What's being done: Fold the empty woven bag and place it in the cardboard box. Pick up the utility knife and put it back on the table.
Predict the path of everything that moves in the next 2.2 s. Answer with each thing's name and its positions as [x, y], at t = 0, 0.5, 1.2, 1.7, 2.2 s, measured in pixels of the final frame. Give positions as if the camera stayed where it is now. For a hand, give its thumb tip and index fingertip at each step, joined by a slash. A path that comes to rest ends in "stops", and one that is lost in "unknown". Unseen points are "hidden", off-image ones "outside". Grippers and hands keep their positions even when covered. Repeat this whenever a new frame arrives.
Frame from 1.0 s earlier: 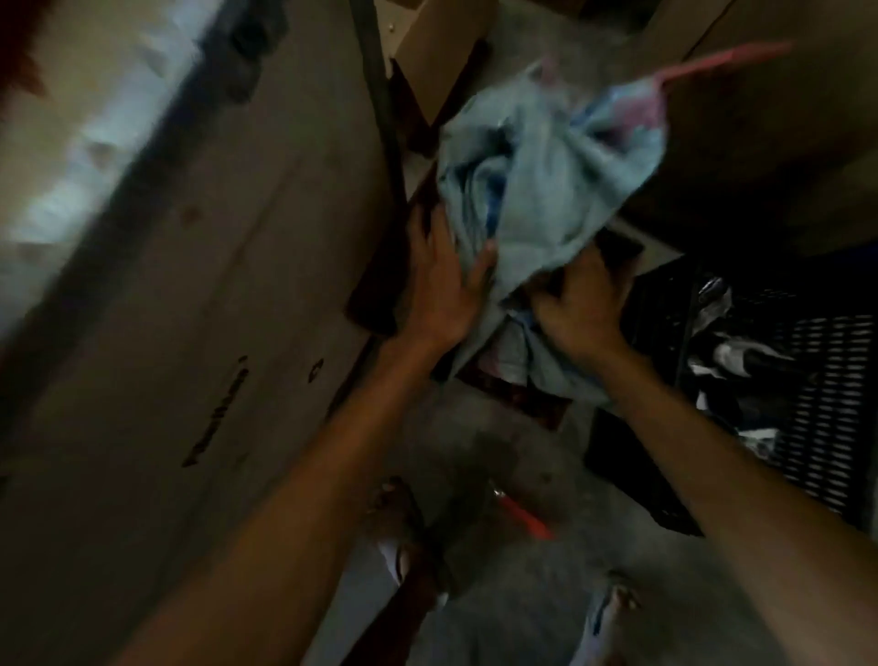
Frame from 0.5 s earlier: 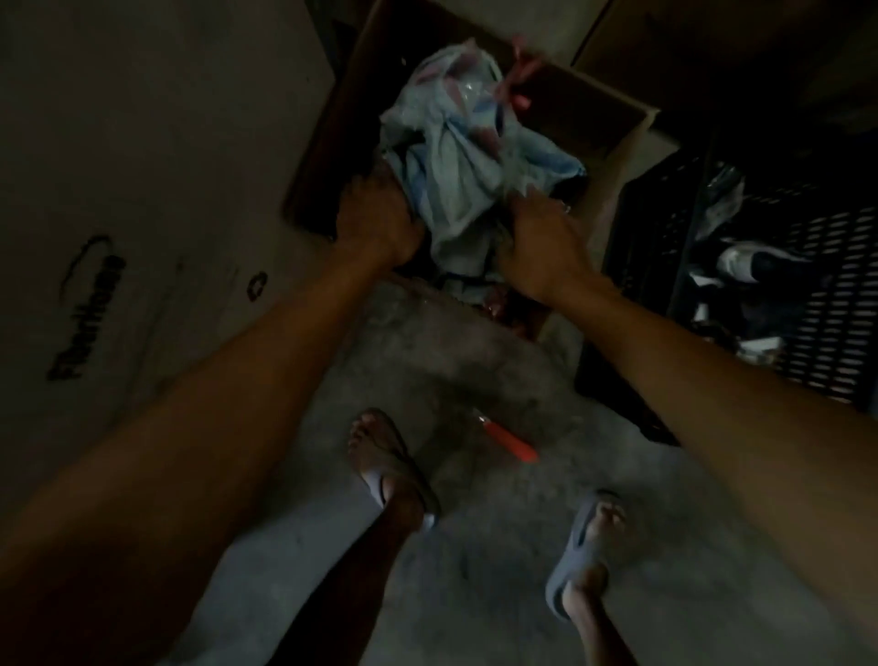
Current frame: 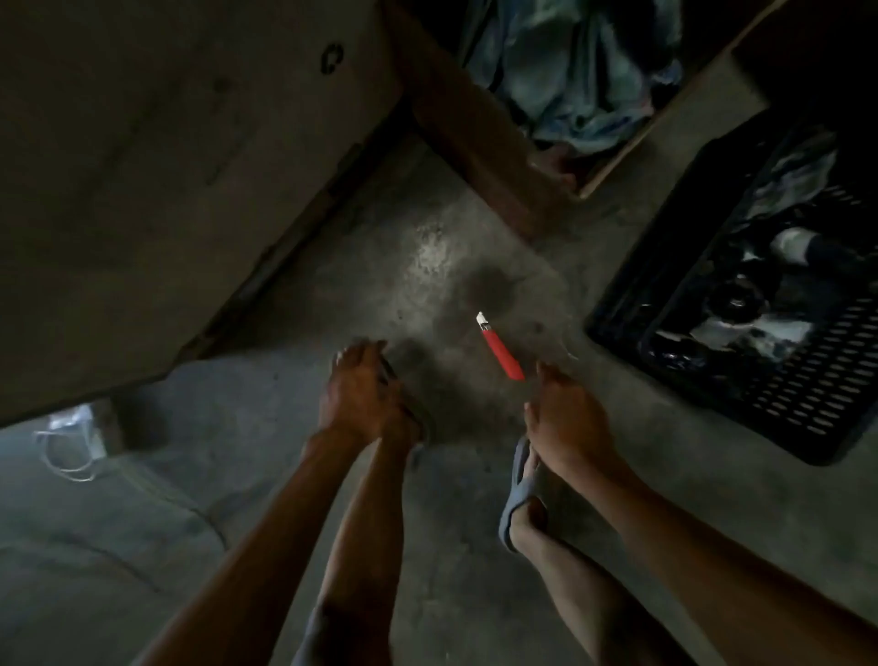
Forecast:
red utility knife: [501, 349] [490, 337] [395, 449] hidden hidden
left hand: [399, 380]/[379, 342] [432, 383]/[406, 359] [308, 547]/[270, 483] unknown
right hand: [526, 399]/[536, 371] [490, 352]/[500, 333] [406, 492]/[409, 441] unknown

